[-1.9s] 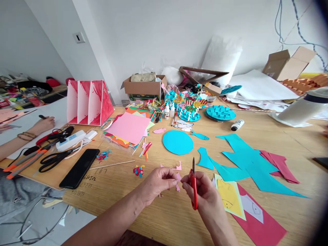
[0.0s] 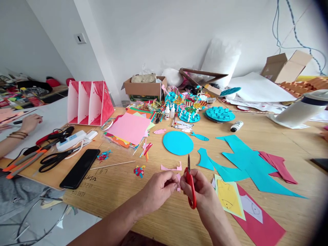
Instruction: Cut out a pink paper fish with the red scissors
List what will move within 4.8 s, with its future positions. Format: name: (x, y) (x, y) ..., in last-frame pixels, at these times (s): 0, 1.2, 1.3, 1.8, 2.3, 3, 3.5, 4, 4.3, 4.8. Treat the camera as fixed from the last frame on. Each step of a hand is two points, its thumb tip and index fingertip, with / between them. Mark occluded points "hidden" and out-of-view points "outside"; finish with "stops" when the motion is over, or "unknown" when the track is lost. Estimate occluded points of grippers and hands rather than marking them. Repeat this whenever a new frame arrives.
red-handled scissors: (190, 182) (184, 204) (184, 205) (185, 206) (184, 206) stops
left hand: (180, 185)/(177, 191) (177, 176)/(178, 181) (177, 176)/(178, 182) (178, 178)/(178, 183) (176, 177)/(175, 182) (173, 178)/(172, 182) (176, 182)/(173, 184) (174, 181)/(170, 184) (172, 178)/(170, 182) (174, 182)/(173, 185)
right hand: (177, 183)/(185, 181) (175, 194)/(179, 200) (176, 195)/(180, 201) (176, 197)/(183, 205) (176, 199)/(184, 207) (175, 199)/(185, 208) (176, 198)/(185, 208) (176, 199)/(186, 210) (176, 199)/(183, 208) (175, 198)/(181, 207)

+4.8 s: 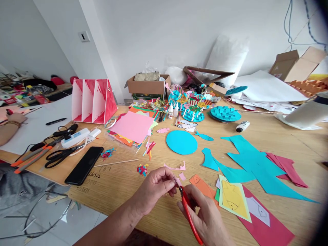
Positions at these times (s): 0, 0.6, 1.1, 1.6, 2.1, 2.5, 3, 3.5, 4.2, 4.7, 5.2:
red-handled scissors: (187, 206) (187, 206) (186, 206) (187, 206) (187, 207) (186, 207) (187, 207) (186, 207) (183, 213) (184, 211) (185, 214)
left hand: (179, 181)/(177, 185) (176, 180)/(174, 183) (173, 177)/(173, 182) (175, 179)/(172, 182) (176, 183)/(173, 185) (175, 183)/(173, 185) (173, 181)/(170, 183) (173, 181)/(171, 183) (154, 168)/(154, 172) (143, 167)/(144, 173) (156, 172)/(160, 177)
right hand: (179, 198)/(185, 206) (180, 199)/(189, 210) (180, 199)/(189, 210) (180, 199)/(188, 208) (179, 200)/(188, 209) (179, 199)/(189, 209) (180, 200)/(189, 210) (179, 199)/(188, 210) (181, 204)/(187, 214) (185, 204)/(187, 212) (187, 210)/(190, 218)

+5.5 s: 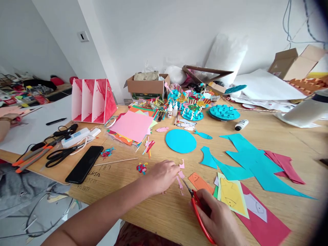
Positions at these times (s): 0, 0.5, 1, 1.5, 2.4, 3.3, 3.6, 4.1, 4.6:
red-handled scissors: (197, 208) (204, 211) (211, 195) (199, 181) (187, 196) (186, 195) (186, 197) (185, 199) (185, 200)
small pink paper piece: (181, 175) (183, 174) (190, 174) (185, 178) (176, 165) (177, 169) (176, 169) (172, 170) (170, 172)
left hand: (176, 177)/(180, 176) (184, 176)/(182, 174) (189, 174)/(189, 174) (187, 178)/(180, 176) (178, 166)/(175, 170) (180, 170)/(178, 174) (177, 170)/(175, 173) (174, 170)/(172, 174) (172, 170)/(171, 173)
right hand: (192, 200)/(197, 211) (198, 201)/(204, 212) (199, 190)/(204, 191) (185, 176)/(193, 178) (178, 187)/(184, 194) (177, 185)/(185, 195) (178, 187)/(186, 197) (176, 190)/(185, 200) (176, 191)/(184, 201)

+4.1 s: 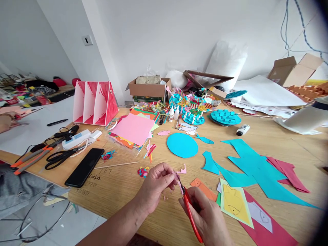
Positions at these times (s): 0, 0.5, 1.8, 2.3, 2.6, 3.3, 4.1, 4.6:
red-handled scissors: (188, 206) (188, 207) (188, 211) (187, 211) (187, 212) (189, 214) stops
small pink paper piece: (176, 176) (174, 178) (174, 181) (172, 180) (173, 181) (174, 183) (174, 183) (175, 185)
left hand: (178, 175)/(175, 179) (175, 175)/(174, 179) (176, 182)/(173, 186) (174, 180)/(171, 184) (174, 181)/(172, 185) (177, 184)/(173, 187) (176, 185)/(172, 189) (178, 188)/(175, 191)
right hand: (179, 196)/(188, 207) (179, 198)/(187, 208) (179, 202)/(190, 214) (180, 202)/(190, 215) (179, 202)/(189, 215) (180, 203)/(190, 216) stops

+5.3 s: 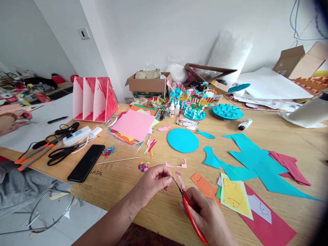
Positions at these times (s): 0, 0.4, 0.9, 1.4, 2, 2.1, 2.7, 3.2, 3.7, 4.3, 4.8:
red-handled scissors: (188, 207) (188, 207) (188, 209) (189, 208) (188, 208) (188, 208) (188, 209) (187, 211) (195, 188) (193, 182) (191, 197)
small pink paper piece: (172, 178) (174, 180) (173, 180) (172, 179) (173, 181) (173, 181) (171, 180) (167, 179) (172, 181) (179, 179) (179, 176)
left hand: (174, 179)/(171, 181) (177, 182)/(173, 184) (176, 183)/(173, 184) (175, 179)/(170, 181) (176, 183)/(172, 186) (176, 184)/(172, 186) (174, 182)/(170, 184) (169, 177)/(165, 180) (174, 180)/(173, 183) (179, 180)/(179, 186) (179, 174)/(176, 179)
right hand: (181, 199)/(192, 210) (180, 198)/(190, 208) (180, 199)/(192, 210) (181, 200)/(192, 211) (181, 200)/(189, 210) (181, 200)/(190, 210) (180, 201)/(191, 212) (179, 204)/(189, 213) (182, 188)/(188, 189) (180, 180)/(187, 181) (183, 188)/(187, 194)

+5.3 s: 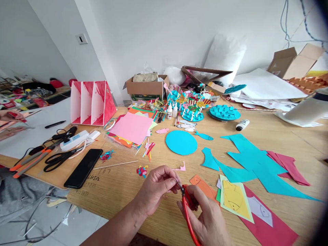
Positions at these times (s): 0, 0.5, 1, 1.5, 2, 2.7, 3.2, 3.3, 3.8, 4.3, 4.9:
red-handled scissors: (187, 207) (187, 207) (187, 207) (186, 209) (185, 209) (186, 209) (186, 210) (186, 210) (189, 205) (180, 188) (185, 187)
small pink paper piece: (177, 180) (177, 181) (176, 181) (174, 181) (173, 182) (173, 184) (171, 183) (171, 183) (166, 184) (170, 190) (171, 183)
left hand: (179, 180)/(176, 182) (179, 182)/(177, 184) (178, 182)/(176, 184) (176, 181)/(174, 184) (174, 181)/(173, 184) (175, 185)/(172, 186) (174, 182)/(170, 185) (173, 182)/(169, 185) (165, 181)/(167, 185) (167, 189)/(175, 194) (172, 186)/(170, 188)
right hand: (181, 198)/(185, 204) (181, 199)/(185, 206) (180, 200)/(186, 208) (179, 201)/(187, 210) (179, 201)/(186, 210) (179, 202)/(187, 209) (180, 202)/(188, 212) (180, 203)/(188, 213) (178, 199)/(183, 209) (170, 187)/(173, 190) (170, 186)/(179, 184)

